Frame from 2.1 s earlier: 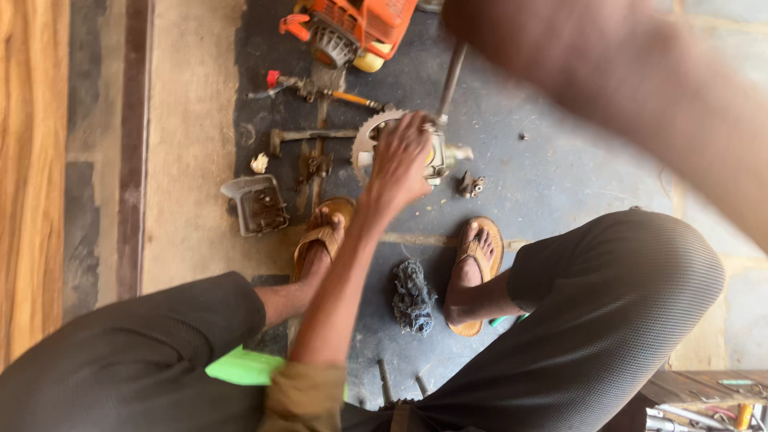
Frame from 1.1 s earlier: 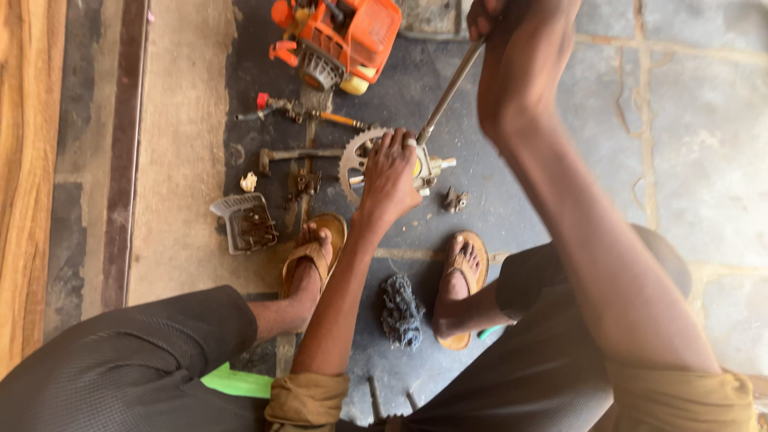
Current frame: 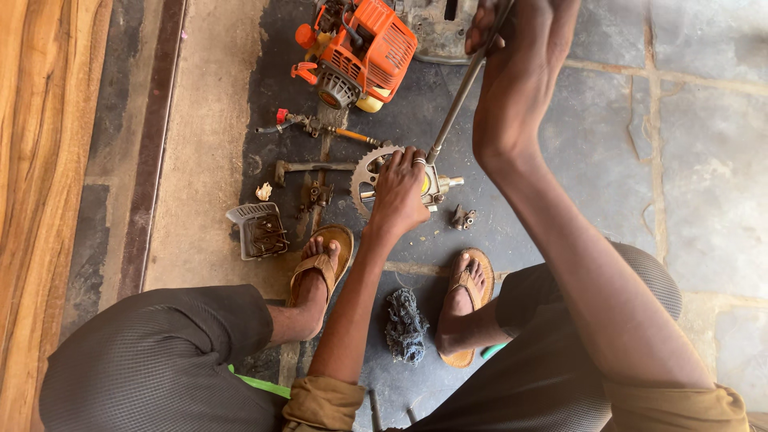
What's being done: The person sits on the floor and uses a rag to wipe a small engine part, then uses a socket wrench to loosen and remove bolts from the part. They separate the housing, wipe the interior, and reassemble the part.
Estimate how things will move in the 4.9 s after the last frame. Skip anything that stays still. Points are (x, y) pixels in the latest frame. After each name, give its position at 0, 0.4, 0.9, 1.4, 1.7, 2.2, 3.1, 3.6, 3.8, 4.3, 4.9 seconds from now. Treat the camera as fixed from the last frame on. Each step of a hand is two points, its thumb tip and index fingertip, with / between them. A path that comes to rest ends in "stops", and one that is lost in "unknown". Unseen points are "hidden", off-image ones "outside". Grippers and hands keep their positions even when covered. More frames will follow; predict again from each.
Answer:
T-handle socket wrench: (473, 70) (464, 83) (475, 91) (480, 87) (496, 85) (518, 86) (557, 95) (559, 102) (562, 100) (542, 104) (558, 107)
left hand: (412, 202)/(416, 154) (414, 205)/(419, 159) (418, 208)/(421, 162) (437, 219)/(428, 153) (453, 217)/(433, 152) (437, 168)/(433, 162) (440, 215)/(430, 195) (434, 183)/(429, 174) (360, 170)/(362, 176) (403, 212)/(390, 203) (396, 205)/(403, 214)
right hand: outside/(499, 0) (471, 51)/outside (546, 13)/(508, 34) (578, 8)/(525, 27) (621, 3)/(569, 48) (634, 14)/(579, 59) (676, 26)/(616, 76) (682, 33)/(620, 81) (682, 29)/(624, 81) (655, 23)/(610, 83) (679, 38)/(631, 86)

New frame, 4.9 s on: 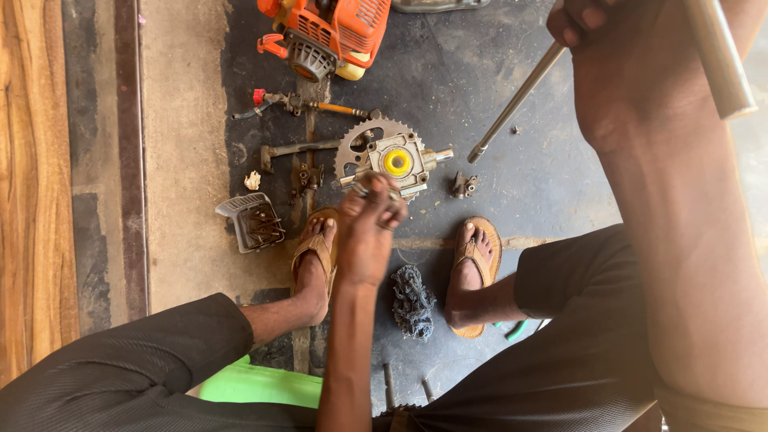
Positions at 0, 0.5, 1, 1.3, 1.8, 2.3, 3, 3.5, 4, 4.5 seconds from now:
T-handle socket wrench: (552, 55) (662, 61) (726, 139) (728, 144) (683, 139) (600, 97) (592, 106) (548, 133) (557, 141) (568, 140)
square metal cover with yellow cap: (397, 162) (397, 162) (397, 162) (397, 162) (397, 162) (397, 162) (405, 163) (405, 161) (401, 149) (386, 120)
bunch of small bolts: (386, 202) (491, 220) hidden hidden hidden (491, 190) stops
left hand: (379, 188)/(390, 195) (489, 204)/(493, 210) (497, 205)/(494, 181) (497, 200)/(499, 187) (480, 209)/(499, 194) (390, 198)/(381, 166) (388, 187)/(385, 165) (399, 189)/(388, 167) (410, 193)/(389, 151) (411, 171)/(401, 110)
right hand: outside/(640, 19) outside/(726, 58) (534, 157)/(544, 181) (516, 170)/(528, 190) (645, 121)/(650, 143) (694, 8)/(679, 56) (647, 37)/(643, 67) (567, 27)/(517, 74) (568, 46)/(530, 74) (583, 45)/(548, 88)

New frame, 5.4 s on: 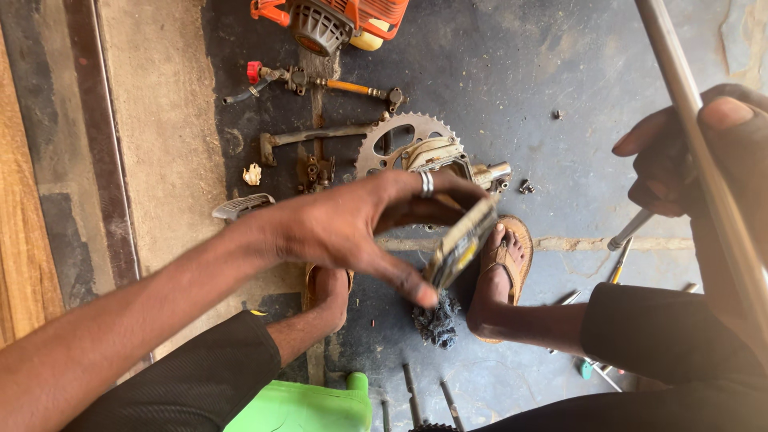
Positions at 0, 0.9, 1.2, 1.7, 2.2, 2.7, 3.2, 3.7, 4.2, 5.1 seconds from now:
T-handle socket wrench: (684, 180) (675, 185) (673, 182) (679, 177) (673, 185) (656, 195) (633, 205) (620, 210) (609, 202) (614, 254)
square metal cover with yellow cap: (462, 244) hidden hidden outside outside (529, 428) (520, 430) (509, 431) (515, 386) hidden
left hand: (425, 308)/(489, 205) outside outside outside/(544, 395) outside/(543, 377) outside/(523, 367) outside/(517, 374) outside/(512, 376) outside/(512, 307) (437, 343)/(473, 161)
right hand: (680, 98)/(637, 149) (667, 100)/(623, 145) (669, 101)/(621, 145) (679, 108)/(627, 152) (674, 105)/(616, 146) (652, 108)/(605, 147) (613, 122)/(591, 159) (594, 133)/(582, 166) (588, 171)/(635, 112) (519, 326)/(523, 211)

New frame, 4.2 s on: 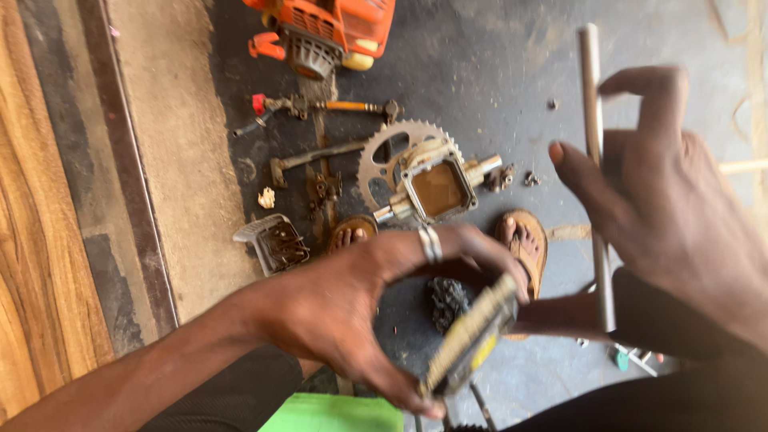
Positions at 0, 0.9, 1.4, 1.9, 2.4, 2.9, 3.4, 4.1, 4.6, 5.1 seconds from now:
T-handle socket wrench: (598, 180) (605, 228) (650, 226) (629, 237) (626, 239) (625, 242) (595, 246) (591, 248) (660, 219) (755, 209)
square metal cover with yellow cap: (473, 338) (445, 229) (448, 223) (451, 226) (457, 225) (464, 226) (472, 227) (471, 224) (422, 159) (419, 168)
left hand: (427, 424)/(500, 286) (426, 323)/(445, 154) (432, 312)/(449, 159) (442, 311)/(459, 169) (442, 311)/(460, 170) (452, 311)/(468, 164) (459, 315)/(476, 170) (462, 307)/(473, 166) (447, 224)/(413, 113) (439, 212)/(414, 122)
right hand: (572, 152)/(609, 90) (526, 312)/(509, 197) (591, 228)/(572, 177) (622, 219)/(586, 193) (625, 207)/(585, 188) (569, 273)/(552, 217) (530, 323)/(525, 237) (528, 295)/(527, 230) (594, 198)/(582, 137) (632, 145)/(636, 88)

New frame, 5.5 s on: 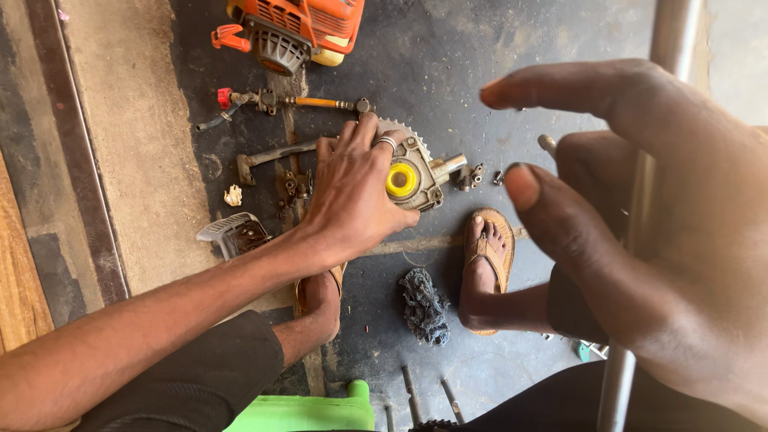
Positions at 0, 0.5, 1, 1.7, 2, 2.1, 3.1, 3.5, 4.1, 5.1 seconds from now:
T-handle socket wrench: (642, 204) (612, 216) (610, 214) (634, 203) (558, 155) (553, 158) (539, 186) (535, 178) (541, 159) (546, 145)
square metal cover with yellow cap: (403, 179) (413, 183) stops
left hand: (410, 219)/(394, 134) (415, 219)/(401, 146) (414, 219)/(401, 147) (405, 211)/(397, 171) (398, 193)/(401, 170) (400, 192)/(401, 168) (413, 200)/(402, 182) (416, 201)/(402, 179) (420, 207)/(405, 174) (419, 207)/(406, 170)
right hand: (520, 177)/(497, 101) (479, 187)/(465, 93) (474, 180)/(459, 84) (514, 211)/(542, 113) (493, 236)/(500, 139) (489, 244)/(494, 144) (453, 201)/(458, 197) (437, 181)/(441, 173) (449, 169)/(458, 166) (465, 149)/(471, 150)

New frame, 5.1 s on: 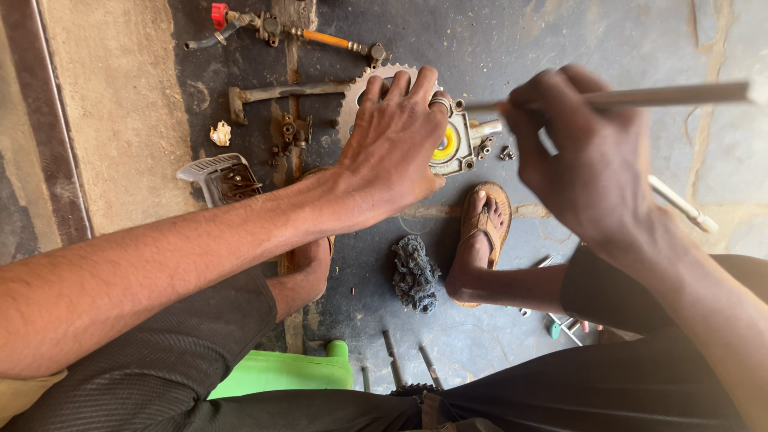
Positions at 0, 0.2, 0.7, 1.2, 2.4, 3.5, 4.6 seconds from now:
T-handle socket wrench: (606, 114) (591, 110) (616, 119) (595, 114) (575, 96) (567, 192) (575, 186)
left hand: (434, 170)/(427, 128) (433, 174)/(428, 121) (431, 164)/(436, 106) (435, 177)/(427, 122) (433, 188)/(417, 99) stops
right hand: (512, 109)/(521, 110) (505, 113)/(507, 108) (510, 113)/(518, 112) (496, 112)/(502, 100) (473, 108)/(476, 104) (478, 191)/(468, 180) (468, 223)/(481, 184)

